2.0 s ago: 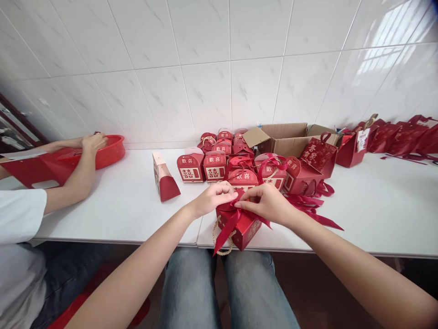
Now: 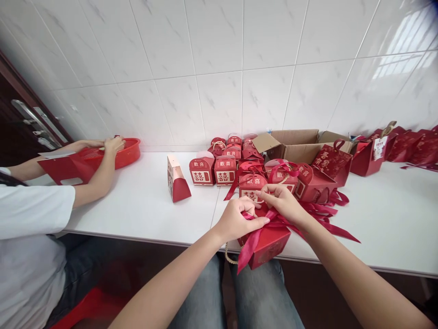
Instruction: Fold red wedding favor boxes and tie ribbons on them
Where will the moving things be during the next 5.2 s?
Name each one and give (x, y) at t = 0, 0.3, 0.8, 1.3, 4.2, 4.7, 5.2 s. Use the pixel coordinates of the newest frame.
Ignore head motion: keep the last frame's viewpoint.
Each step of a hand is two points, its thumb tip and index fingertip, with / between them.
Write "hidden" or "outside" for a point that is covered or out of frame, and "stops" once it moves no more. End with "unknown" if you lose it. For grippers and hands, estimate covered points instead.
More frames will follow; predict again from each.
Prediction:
red favor box with ribbon and rope handle: (266, 241) (265, 240) (260, 235) (261, 231) (411, 185) stops
pink and red favor box with cartoon couple: (177, 180) (177, 180) (177, 180) (177, 180) (177, 180) (176, 176) (220, 191)
left hand: (268, 222)/(243, 220) (268, 217)/(243, 217) (259, 206)/(241, 214) (261, 215)/(247, 212) (224, 216)/(225, 215) (172, 168)/(161, 163) (210, 172)/(202, 159)
right hand: (254, 192)/(266, 201) (260, 196)/(271, 202) (258, 216)/(259, 218) (266, 194)/(267, 198) unknown

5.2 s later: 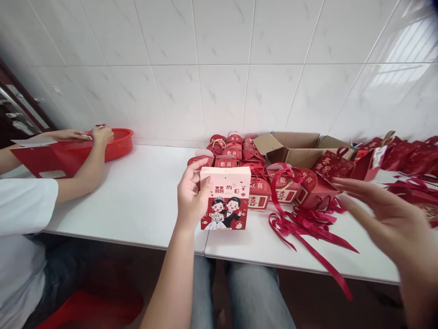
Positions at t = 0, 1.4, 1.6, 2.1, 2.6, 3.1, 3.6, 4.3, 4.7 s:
pink and red favor box with cartoon couple: (225, 198) (232, 206) (236, 206) (245, 204) (249, 202) (251, 201) (252, 202) stops
gold handle strap: hidden hidden hidden hidden hidden hidden hidden (303, 129) (325, 109)
open cardboard box of ribbons: (300, 149) (300, 149) (300, 149) (300, 149) (298, 147) (310, 141) (308, 142) (303, 142) (295, 148)
left hand: (214, 177)/(205, 162) (224, 193)/(223, 195) (235, 197)/(232, 194) (242, 198)/(240, 199) (246, 197)/(246, 199) (248, 196)/(247, 199) (250, 197)/(249, 200) (251, 199)/(251, 201) (247, 200)/(248, 202)
right hand: (326, 200)/(321, 186) (250, 189)/(251, 196) (250, 190)/(248, 200) (321, 129)/(317, 128) (294, 156)/(292, 154) (279, 161)/(284, 163) (284, 157)/(294, 141) (285, 149)/(302, 132) (319, 114)/(321, 113)

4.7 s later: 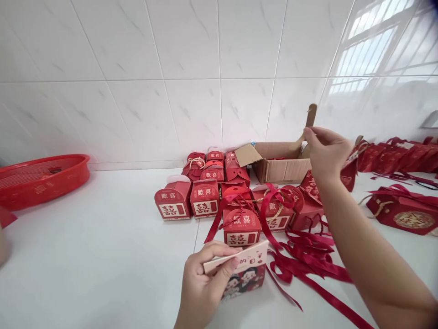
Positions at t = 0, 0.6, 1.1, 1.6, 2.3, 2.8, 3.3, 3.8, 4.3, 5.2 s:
pink and red favor box with cartoon couple: (244, 271) (197, 238) (181, 248) (180, 244) (171, 241) (173, 243) (171, 246) (175, 239) (192, 234) (190, 256)
gold handle strap: (308, 126) (214, 220) (211, 229) (201, 242) (187, 296) (187, 282) (197, 309) (202, 288) (242, 221) (212, 231)
left hand: (234, 258)/(236, 259) (185, 232)/(182, 223) (168, 218)/(187, 220) (175, 233)/(193, 233) (183, 253)/(192, 271) (190, 258)/(189, 282) (192, 278)/(183, 305) (192, 256)/(187, 282) (186, 230)/(160, 210) (175, 227)/(162, 222)
right hand: (303, 131)/(303, 130) (209, 217)/(198, 219) (208, 224)/(195, 230) (204, 235)/(194, 239) (180, 273)/(170, 261) (184, 285)/(185, 270) (190, 314)/(196, 286) (192, 277)/(200, 262) (232, 212)/(239, 207) (205, 233)/(209, 229)

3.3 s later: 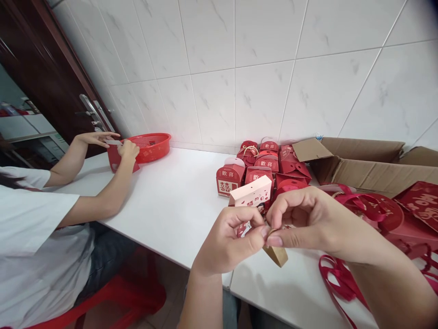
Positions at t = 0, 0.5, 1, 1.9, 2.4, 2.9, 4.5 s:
pink and red favor box with cartoon couple: (250, 200) (251, 196) (252, 203) (257, 216) (252, 219) (259, 221) (269, 218)
gold handle strap: (275, 251) (278, 240) (323, 200) (281, 202) (272, 202) (267, 194) (275, 195)
left hand: (270, 228)/(259, 246) (268, 213)/(260, 232) (248, 198)/(227, 176) (244, 191)/(232, 184) (242, 197)/(235, 196) (252, 195)/(242, 203) (273, 204)/(244, 194)
right hand: (270, 252)/(275, 235) (273, 227)/(278, 219) (314, 188)/(318, 187) (275, 201)/(276, 200) (269, 215)/(268, 215) (264, 203)/(263, 203) (268, 200)/(281, 200)

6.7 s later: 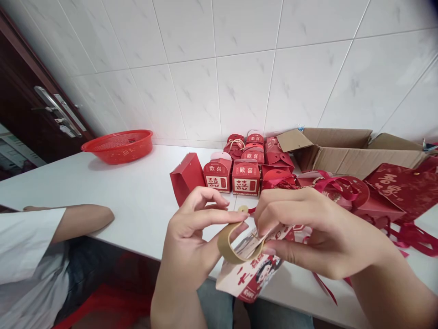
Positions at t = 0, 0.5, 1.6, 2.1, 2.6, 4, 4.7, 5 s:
pink and red favor box with cartoon couple: (255, 265) (255, 263) (259, 242) (259, 233) (257, 230) (255, 232) (252, 230) (251, 236)
gold handle strap: (229, 249) (228, 244) (229, 237) (225, 212) (227, 216) (225, 200) (228, 202) (240, 206)
left hand: (246, 227)/(249, 221) (251, 229)/(249, 221) (248, 226)/(255, 216) (254, 219)/(252, 210) (255, 215)/(251, 213) (249, 210)/(250, 206) (251, 207)/(246, 201) (249, 212)/(247, 209)
right hand: (266, 242)/(267, 254) (269, 237)/(271, 246) (270, 224)/(275, 235) (264, 215)/(258, 202) (263, 211)/(250, 208) (259, 207)/(264, 212) (255, 208)/(261, 208) (262, 213)/(254, 212)

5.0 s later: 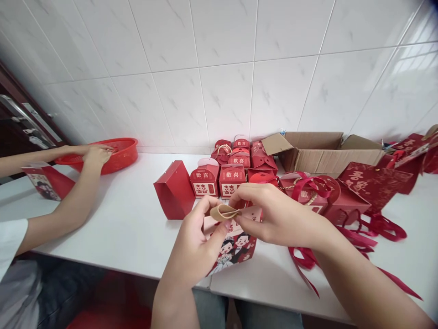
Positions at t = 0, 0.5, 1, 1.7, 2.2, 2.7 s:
pink and red favor box with cartoon couple: (233, 241) (232, 245) (225, 247) (278, 233) outside outside
gold handle strap: (222, 213) (223, 219) (226, 214) (306, 159) outside outside
left hand: (231, 218)/(230, 215) (223, 218)/(225, 214) (211, 210)/(208, 201) (266, 247)/(251, 210) (267, 236)/(250, 213) (234, 235)/(219, 221)
right hand: (244, 218)/(236, 218) (241, 219)/(243, 225) (234, 218)/(238, 224) (327, 232)/(301, 189) outside outside

